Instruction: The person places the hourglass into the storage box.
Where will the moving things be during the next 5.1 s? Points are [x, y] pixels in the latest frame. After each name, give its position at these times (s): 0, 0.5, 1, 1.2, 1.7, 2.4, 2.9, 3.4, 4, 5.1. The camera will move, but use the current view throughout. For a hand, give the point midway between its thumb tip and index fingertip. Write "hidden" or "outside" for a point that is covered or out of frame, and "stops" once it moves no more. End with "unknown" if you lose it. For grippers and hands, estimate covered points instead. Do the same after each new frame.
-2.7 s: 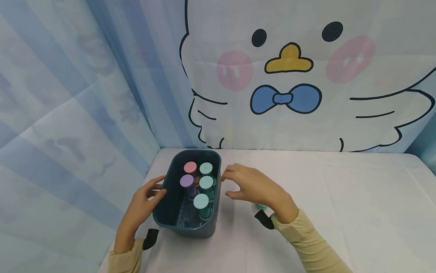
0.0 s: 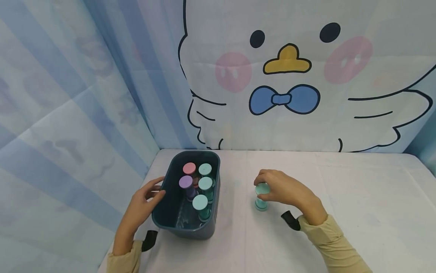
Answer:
teal hourglass: [262, 197] [256, 192] [250, 185] [247, 183] [237, 178] [227, 174] [220, 172] [210, 174] [197, 180] [183, 189]
right hand: [258, 191] [254, 186] [247, 180] [243, 177] [234, 172] [225, 168] [217, 166] [207, 168] [194, 174] [178, 182]

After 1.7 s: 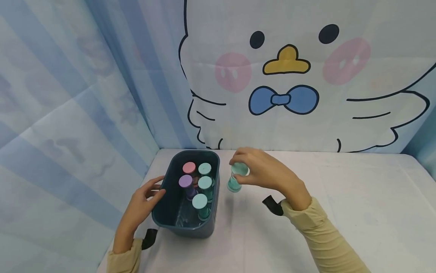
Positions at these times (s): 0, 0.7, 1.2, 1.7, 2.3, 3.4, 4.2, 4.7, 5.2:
teal hourglass: [237, 177] [227, 173] [220, 171] [210, 173] [197, 179] [184, 188] [181, 193] [180, 199] [182, 202]
right hand: [234, 171] [224, 167] [217, 165] [207, 167] [194, 173] [178, 181] [174, 187] [173, 193] [176, 198]

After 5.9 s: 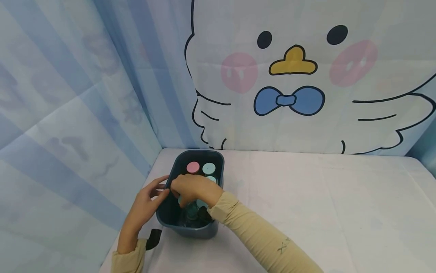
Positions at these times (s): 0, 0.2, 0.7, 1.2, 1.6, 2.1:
right hand: [182, 201] [182, 201] [183, 197] [187, 189] [199, 183] unknown

